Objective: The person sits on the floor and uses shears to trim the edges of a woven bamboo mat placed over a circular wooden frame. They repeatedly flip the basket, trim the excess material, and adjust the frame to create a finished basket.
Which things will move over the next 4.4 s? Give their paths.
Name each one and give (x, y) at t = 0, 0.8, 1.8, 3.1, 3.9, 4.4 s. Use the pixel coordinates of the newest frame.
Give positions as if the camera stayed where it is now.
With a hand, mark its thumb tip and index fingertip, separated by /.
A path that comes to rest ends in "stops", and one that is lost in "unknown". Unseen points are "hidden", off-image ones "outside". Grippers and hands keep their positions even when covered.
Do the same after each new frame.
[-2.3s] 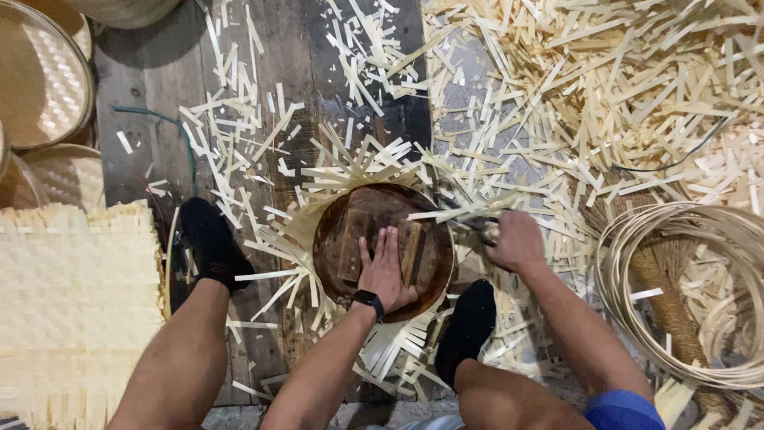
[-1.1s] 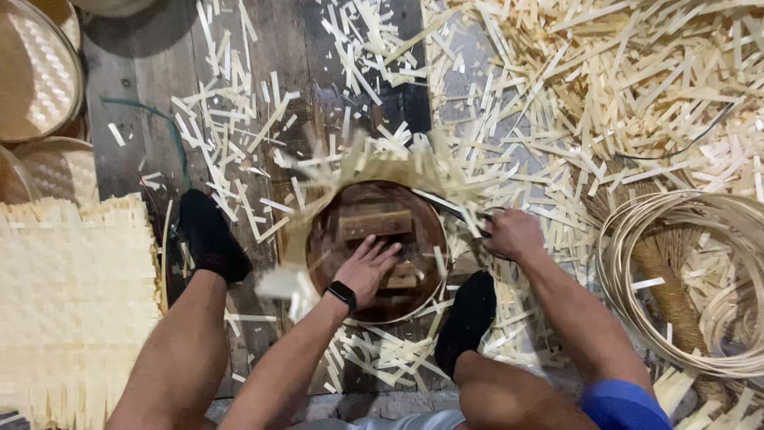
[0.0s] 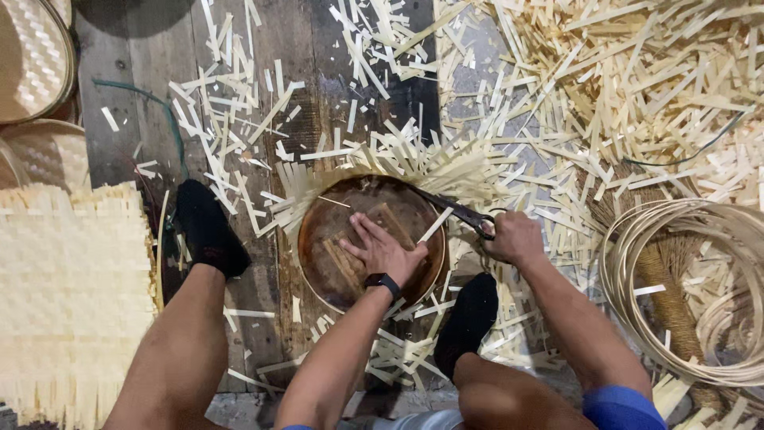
black metal shears: (460, 211) (460, 216) (459, 207) (450, 209) (450, 200) (540, 197)
left hand: (425, 246)/(357, 215) (419, 282)/(381, 222) (382, 284)/(402, 239) (377, 292)/(404, 285) (364, 302)/(384, 302) (393, 193)/(387, 201)
right hand: (475, 231)/(502, 234) (463, 228)/(472, 223) (476, 233)/(500, 226) (466, 232)/(483, 203) (468, 232)/(484, 220) (523, 243)/(548, 228)

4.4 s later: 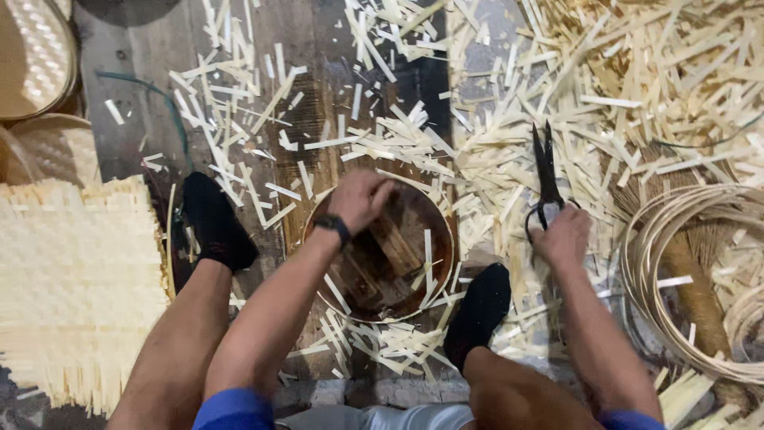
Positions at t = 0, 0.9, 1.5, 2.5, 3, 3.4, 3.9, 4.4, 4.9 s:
black metal shears: (549, 189) (533, 180) stops
round wooden mold with two handles: (382, 248) (381, 238) (379, 235) (365, 205) (366, 204) (352, 207) (534, 194) (481, 209) (372, 178)
round woven bamboo basket: (382, 248) (380, 239) (380, 235) (367, 204) (378, 195) (345, 163) (344, 185) outside outside
left hand: (391, 183)/(386, 191) (342, 168)/(331, 179) (310, 224)/(301, 226) (333, 267)/(337, 270) (316, 235)/(319, 233) (302, 208)/(296, 188) (340, 243)/(349, 241) (370, 154)/(378, 163) (310, 154)/(308, 149)
right hand: (533, 227)/(561, 211) (446, 253)/(454, 252) (445, 251)/(451, 249) (437, 239)/(441, 235) (342, 237)/(348, 193) (376, 212)/(380, 171) (558, 212)/(560, 181) (528, 208)/(508, 183) (436, 187)/(434, 174)

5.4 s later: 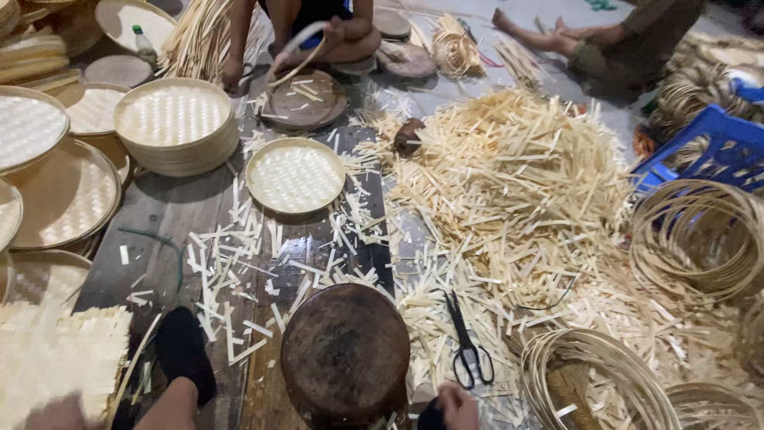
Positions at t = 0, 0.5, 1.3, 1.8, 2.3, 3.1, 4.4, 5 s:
square woven bamboo mat: (57, 370) (57, 370) (57, 370) outside outside (357, 343) (346, 338) (348, 339)
left hand: (204, 360)/(193, 349) (212, 357)/(200, 349) (178, 399)/(167, 398) outside outside outside outside/(349, 386) outside/(362, 395)
right hand: (440, 385)/(440, 381) (414, 403)/(409, 409) (418, 400)/(416, 403) (423, 402)/(423, 399) (416, 396)/(415, 400) (472, 372)/(455, 381) (400, 382)/(417, 354) (402, 380)/(417, 353)

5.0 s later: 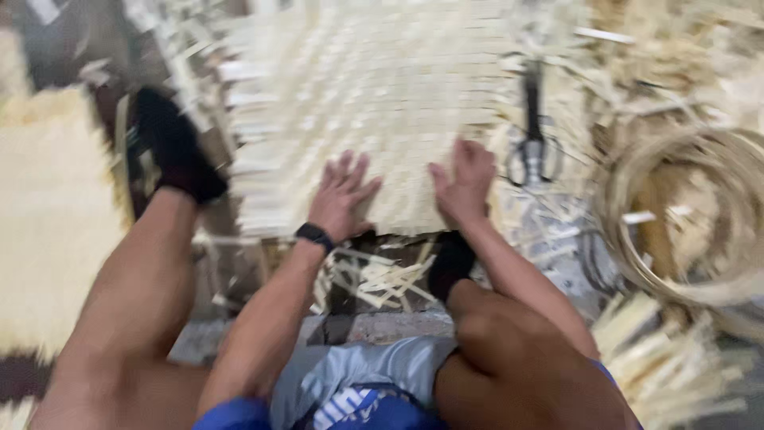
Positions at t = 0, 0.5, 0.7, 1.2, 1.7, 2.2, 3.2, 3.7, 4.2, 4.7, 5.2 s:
square woven bamboo mat: (364, 119) (365, 113) (370, 114) (368, 108) (379, 114) stops
single bamboo hoop: hidden hidden hidden (759, 242) (625, 193) (508, 215) (449, 187) (454, 154) (463, 117) (378, 121) (370, 129)
bundle of bamboo hoops: (683, 221) (737, 216) (732, 221) (719, 222) (693, 223) stops
left hand: (370, 229)/(382, 178) (380, 231)/(390, 180) (380, 227)/(391, 181) (380, 221)/(389, 174) (448, 123)/(426, 51) (373, 77)/(412, 109) (293, 96)/(311, 136) (274, 110)/(291, 147) (280, 124)/(302, 162) (260, 126)/(270, 123) (289, 152)/(283, 137)
right hand: (432, 167)/(458, 137) (631, 209)/(655, 206) (666, 231)/(668, 227) outside/(759, 247) outside (703, 102)/(644, 109) (638, 110)/(614, 147) (673, 114)/(637, 167) (641, 127)/(599, 162) (483, 128)/(488, 112) (458, 129)/(463, 116)

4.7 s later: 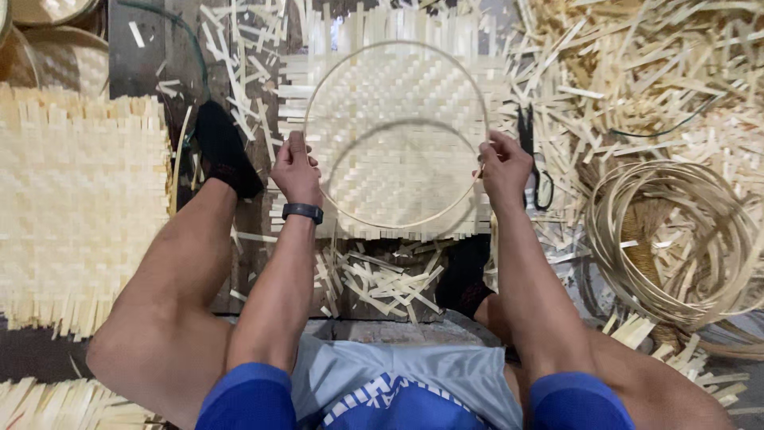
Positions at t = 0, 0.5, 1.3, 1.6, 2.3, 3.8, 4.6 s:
square woven bamboo mat: (392, 125) (392, 125) (392, 125) (392, 125) (373, 133) (391, 159) (383, 162)
single bamboo hoop: (396, 135) (385, 148) (389, 153) (390, 162) (382, 154) (393, 170) (387, 174)
left hand: (298, 133)/(305, 133) (312, 166)/(308, 152) (317, 174)/(311, 164) (318, 171)/(311, 168) (353, 116)/(348, 101) (386, 94)/(372, 115) (330, 131)/(328, 158)
right hand: (483, 145)/(486, 134) (460, 152)/(464, 141) (461, 154)/(466, 148) (462, 158)/(465, 150) (361, 225)/(368, 181) (435, 110)/(436, 127) (343, 95)/(364, 104)

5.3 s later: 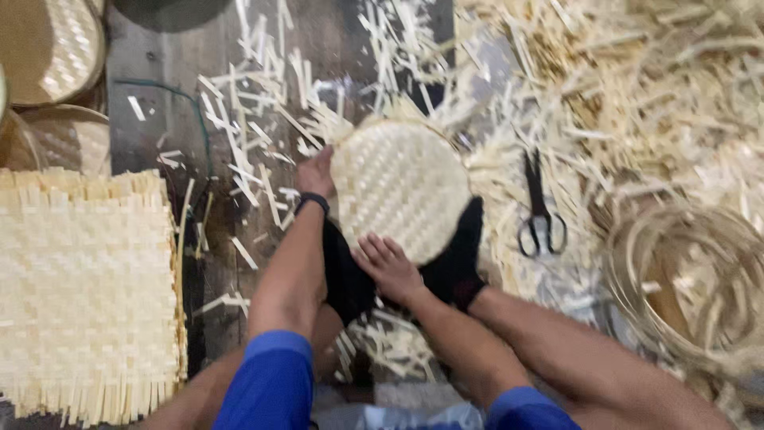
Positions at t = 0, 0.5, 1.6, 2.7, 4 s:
round wooden mold with two handles: hidden hidden (421, 181) (409, 190) (395, 185)
square woven bamboo mat: (400, 191) (403, 167) (420, 203) (402, 205) (391, 197)
single bamboo hoop: (400, 193) (403, 168) hidden hidden hidden
left hand: (330, 151)/(326, 159) (327, 178)/(303, 167) (298, 174)/(298, 161) (415, 140)/(403, 117) (406, 252)/(413, 216)
right hand: (378, 284)/(358, 254) (535, 207)/(544, 204) (518, 176)/(491, 172) (499, 244)/(503, 246) (489, 247)/(494, 249)

